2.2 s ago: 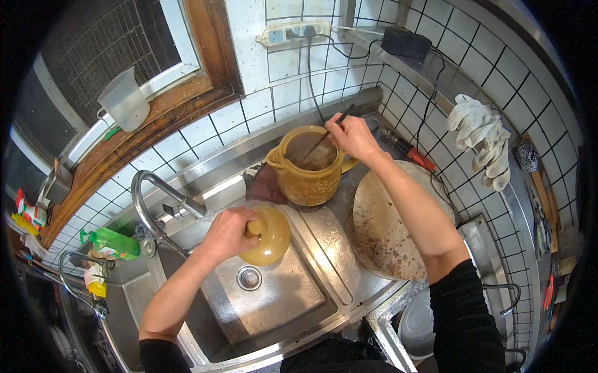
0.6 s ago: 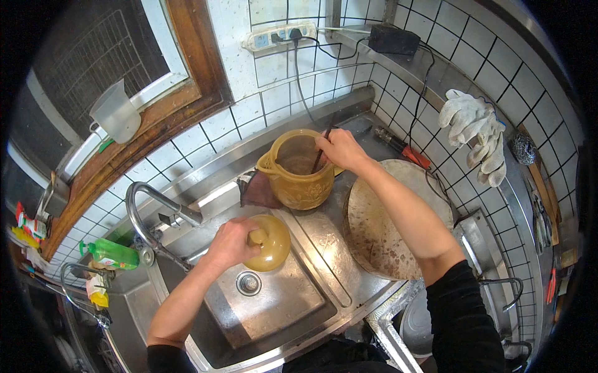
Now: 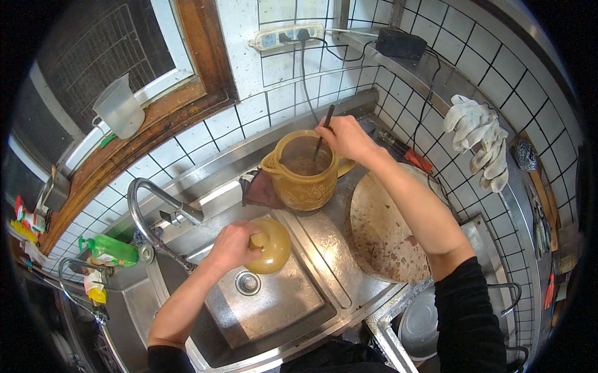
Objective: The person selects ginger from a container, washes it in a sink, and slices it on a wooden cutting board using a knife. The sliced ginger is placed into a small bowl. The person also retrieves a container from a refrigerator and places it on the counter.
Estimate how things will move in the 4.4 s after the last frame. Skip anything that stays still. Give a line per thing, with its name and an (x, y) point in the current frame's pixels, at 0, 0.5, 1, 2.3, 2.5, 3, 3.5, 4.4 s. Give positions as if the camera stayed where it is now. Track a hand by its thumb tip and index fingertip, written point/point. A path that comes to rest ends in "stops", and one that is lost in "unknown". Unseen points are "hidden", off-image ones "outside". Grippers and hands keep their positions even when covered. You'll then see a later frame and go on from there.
yellow ceramic pot lid: (265, 246) (266, 248) (282, 191) (313, 150) stops
dark chopsticks: (322, 133) (335, 135) (335, 148) (386, 158) (386, 160) (384, 171) (399, 175) (365, 176)
left hand: (255, 250)/(258, 234) (256, 253)/(258, 235) (268, 193)/(266, 176) (305, 142)/(301, 134) (307, 142)/(300, 133) (307, 141)/(298, 128) (305, 135)/(299, 126) (279, 128)/(276, 125)
right hand: (321, 130)/(327, 132) (328, 130)/(335, 133) (338, 137)/(340, 140) (396, 148)/(389, 157) (396, 151)/(389, 160) (396, 165)/(388, 168) (418, 167)/(411, 174) (381, 180)/(374, 177)

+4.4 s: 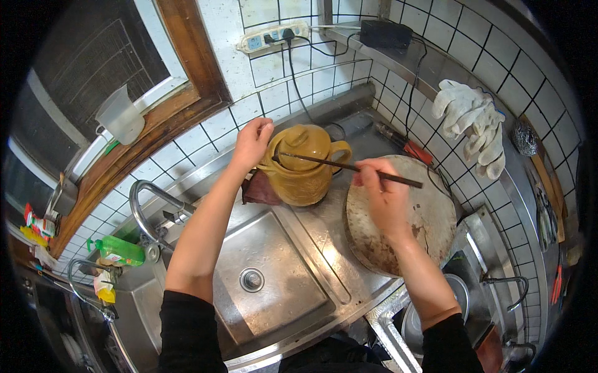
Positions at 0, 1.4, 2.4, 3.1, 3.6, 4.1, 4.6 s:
left hand: (271, 126)/(269, 123) (266, 276)/(267, 274) (309, 299)/(309, 294) outside outside unknown
right hand: (366, 170)/(360, 169) (356, 208)/(345, 196) (377, 304)/(377, 288) outside outside unknown

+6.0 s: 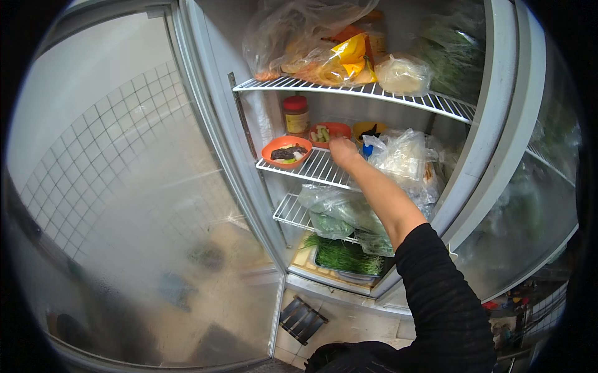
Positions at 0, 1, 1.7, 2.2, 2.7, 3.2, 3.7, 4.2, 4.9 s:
glass refrigerator door: (149, 205) (142, 214) (297, 164) (289, 187) (355, 198) stops
orange bowl of scallion pieces: (329, 135) (318, 261) (451, 320) (457, 315) outside hidden hidden hidden hidden
left hand: outside/(187, 367) (211, 368)/(205, 361) (390, 307)/(378, 299) (403, 271)/(386, 262) outside unknown
right hand: (339, 151)/(336, 143) (351, 279)/(354, 275) (464, 332)/(462, 330) (470, 325)/(468, 323) outside unknown

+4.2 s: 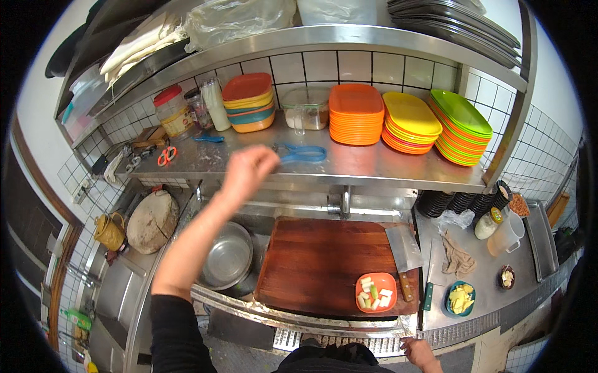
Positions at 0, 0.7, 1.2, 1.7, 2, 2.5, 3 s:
empty orange square bowl: (247, 87) (249, 86) (239, 82) (248, 181) (305, 275) (306, 278) (282, 264)
yellow square bowl: (249, 101) (252, 97) (239, 93) hidden hidden hidden (303, 291)
left hand: (274, 163)/(273, 159) (235, 98)/(235, 96) (224, 87)/(226, 87) (227, 221)/(225, 215) (285, 286)/(283, 277) (285, 276)/(283, 270) (264, 270)/(262, 263)
right hand: (404, 347)/(402, 345) (364, 350)/(361, 346) (313, 241)/(312, 233) (273, 198)/(292, 176) (321, 284)/(330, 274) (318, 289)/(333, 278) (455, 264)/(464, 260)

